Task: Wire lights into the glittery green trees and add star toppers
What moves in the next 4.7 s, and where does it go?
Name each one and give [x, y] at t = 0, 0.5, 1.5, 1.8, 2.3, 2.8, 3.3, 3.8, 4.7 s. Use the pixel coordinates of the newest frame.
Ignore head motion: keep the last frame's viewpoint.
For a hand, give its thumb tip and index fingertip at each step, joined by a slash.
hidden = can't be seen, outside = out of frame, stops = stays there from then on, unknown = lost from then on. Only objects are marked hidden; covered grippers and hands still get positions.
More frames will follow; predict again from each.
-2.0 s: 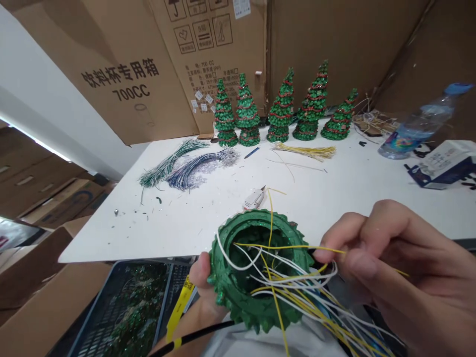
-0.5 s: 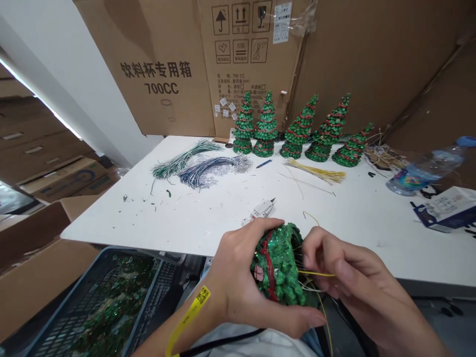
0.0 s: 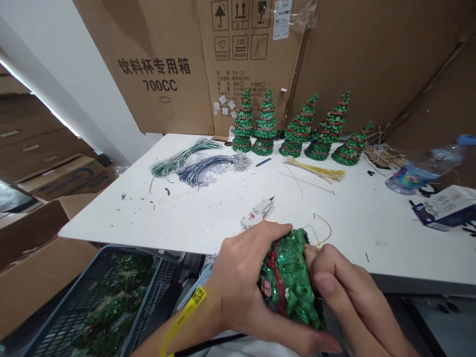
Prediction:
glittery green Christmas tree: [286, 276] [285, 279] [287, 280] [288, 278] [289, 276] [289, 274] [292, 274] [291, 270] [308, 256]
left hand: outside/[303, 241] outside/[297, 254] [331, 345]/[297, 236] [331, 333]/[295, 233] [333, 332]/[295, 232] [341, 335]/[299, 233] [298, 305]/[306, 235] [284, 289]/[295, 236] [290, 269]/[307, 267]

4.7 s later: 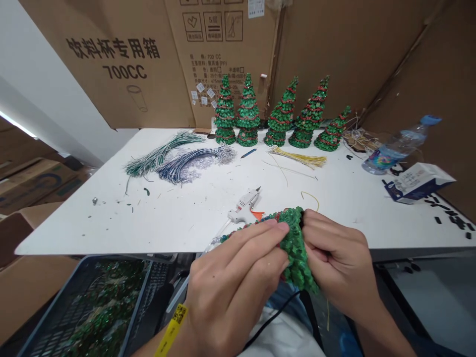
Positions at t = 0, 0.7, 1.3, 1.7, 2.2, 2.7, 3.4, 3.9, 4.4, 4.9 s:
glittery green Christmas tree: [290, 246] [290, 246] [287, 246] [290, 248] [291, 250] [291, 252] [288, 261] stops
left hand: [273, 262]/[289, 258] [270, 246]/[284, 248] [267, 244]/[282, 246] [268, 244]/[286, 249] [273, 248]/[290, 253] [278, 249]/[293, 252] [320, 312]/[296, 246] [320, 295]/[289, 273] [288, 269]/[288, 227] [284, 264]/[291, 222]
right hand: [301, 230]/[337, 264] [301, 228]/[336, 264] [300, 227]/[334, 266] [301, 227]/[336, 263] [301, 231]/[336, 264] [300, 232]/[332, 264] [300, 236]/[330, 271] [293, 238]/[305, 270] [297, 241]/[334, 279] [299, 240]/[334, 275]

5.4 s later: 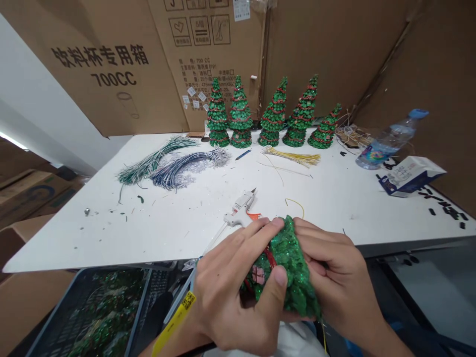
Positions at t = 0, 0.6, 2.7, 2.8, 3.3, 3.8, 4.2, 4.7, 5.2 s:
left hand: [284, 274]/[284, 226] [278, 270]/[279, 228] [276, 281]/[276, 223] [279, 281]/[278, 225] [279, 272]/[279, 230] [278, 273]/[282, 229] [303, 298]/[308, 277] [268, 264]/[269, 225] [275, 271]/[277, 226]
right hand: [289, 242]/[328, 276] [291, 241]/[328, 273] [294, 240]/[335, 275] [293, 240]/[334, 274] [289, 241]/[328, 275] [291, 242]/[331, 277] [294, 240]/[337, 276] [289, 242]/[331, 275] [283, 244]/[317, 275]

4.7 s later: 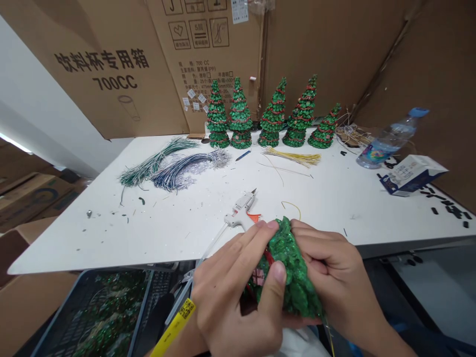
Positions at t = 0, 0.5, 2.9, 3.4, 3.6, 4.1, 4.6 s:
glittery green Christmas tree: [284, 266] [284, 270] [291, 245] [277, 254] [274, 252] stops
bunch of yellow and white light wires: hidden hidden [290, 272] [268, 283] [267, 279] [268, 276] [260, 273]
left hand: [268, 264]/[268, 225] [275, 271]/[276, 227] [230, 256]/[238, 223] [255, 247]/[263, 237] [261, 248]/[263, 239] [260, 247]/[260, 239] [258, 247]/[264, 245]
right hand: [289, 243]/[330, 274] [283, 244]/[316, 275] [271, 247]/[293, 202] [265, 257]/[280, 215] [266, 258]/[277, 213] [260, 264]/[274, 215] [279, 270]/[266, 218]

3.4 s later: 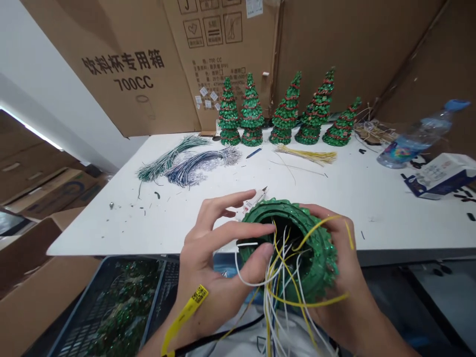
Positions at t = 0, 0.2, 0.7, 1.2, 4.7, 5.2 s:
bunch of yellow and white light wires: [281, 278] [280, 273] [280, 271] [271, 268] hidden hidden
right hand: [277, 253]/[294, 211] [277, 254]/[291, 209] [272, 259]/[287, 211] [290, 266]/[279, 214] unknown

